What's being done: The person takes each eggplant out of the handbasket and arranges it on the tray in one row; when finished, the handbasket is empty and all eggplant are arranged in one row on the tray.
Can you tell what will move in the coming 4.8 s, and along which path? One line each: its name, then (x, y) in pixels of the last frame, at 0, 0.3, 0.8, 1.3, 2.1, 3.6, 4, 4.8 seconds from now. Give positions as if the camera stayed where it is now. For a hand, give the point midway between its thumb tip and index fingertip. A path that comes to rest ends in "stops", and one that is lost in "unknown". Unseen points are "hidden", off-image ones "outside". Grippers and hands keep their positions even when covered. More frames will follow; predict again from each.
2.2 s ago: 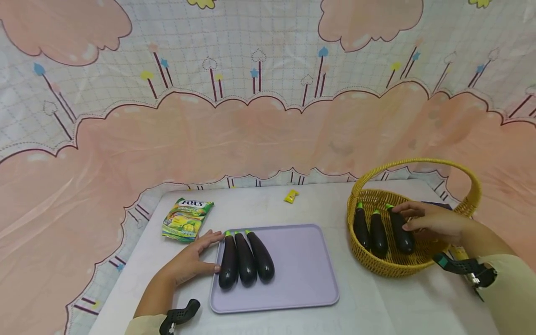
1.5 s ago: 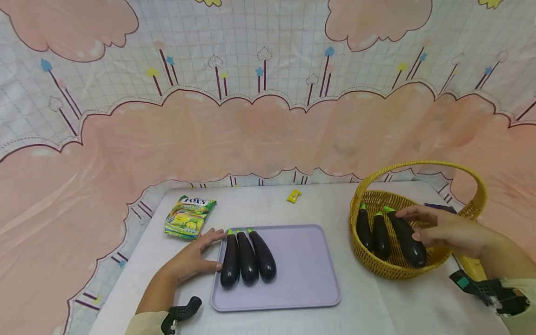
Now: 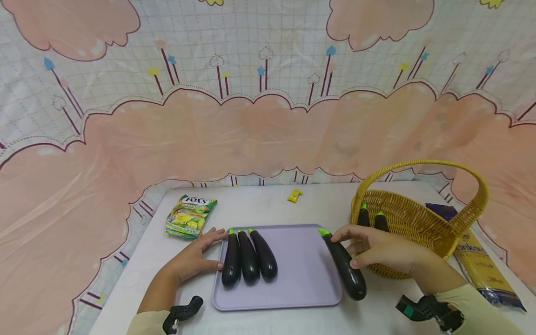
dark purple eggplant: (345, 266) (327, 265) (309, 259) (296, 258) (282, 254) stops
right hand: (335, 253) (317, 252) (301, 248) (288, 248) (274, 244) (310, 237) (337, 237) (378, 222)

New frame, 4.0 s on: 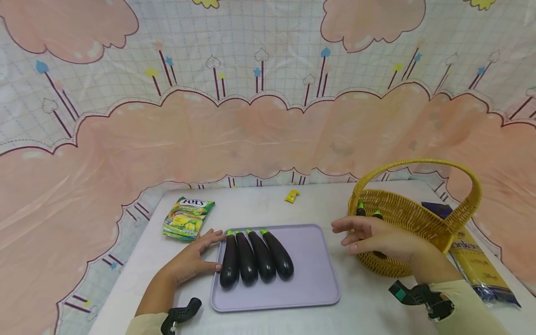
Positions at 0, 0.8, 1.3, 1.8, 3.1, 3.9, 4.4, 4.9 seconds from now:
dark purple eggplant: (379, 223) (379, 223) (379, 223) (382, 234) (395, 227) (402, 242) (390, 259) (358, 261)
right hand: (334, 236) (374, 221) (374, 217) (370, 223) (383, 219) (394, 230) (384, 248) (351, 252)

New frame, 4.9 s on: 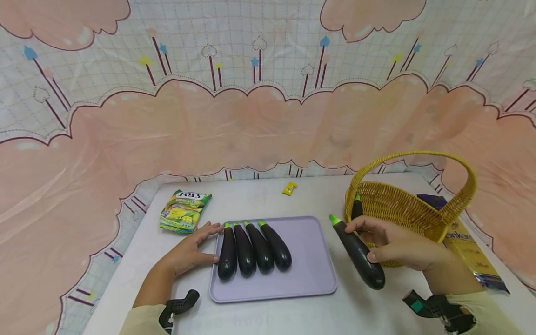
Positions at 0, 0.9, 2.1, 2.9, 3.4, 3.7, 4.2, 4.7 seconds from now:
dark purple eggplant: (358, 253) (316, 244) (295, 246) stops
right hand: (349, 244) (307, 235) (285, 238) (296, 231) (321, 229) (344, 225) (365, 215) (366, 207)

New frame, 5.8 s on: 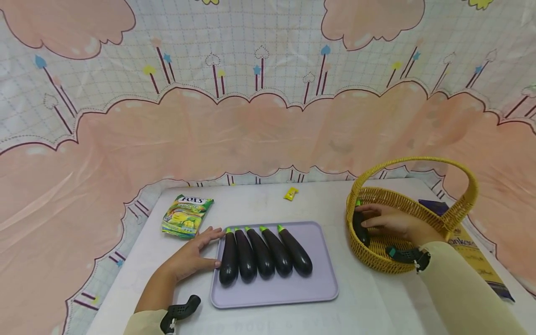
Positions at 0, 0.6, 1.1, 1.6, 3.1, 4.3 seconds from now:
dark purple eggplant: (361, 225) (362, 224) (363, 223) (372, 218) (371, 257) (318, 246)
right hand: (352, 217) (354, 217) (355, 213) (360, 207) (356, 240) (304, 236)

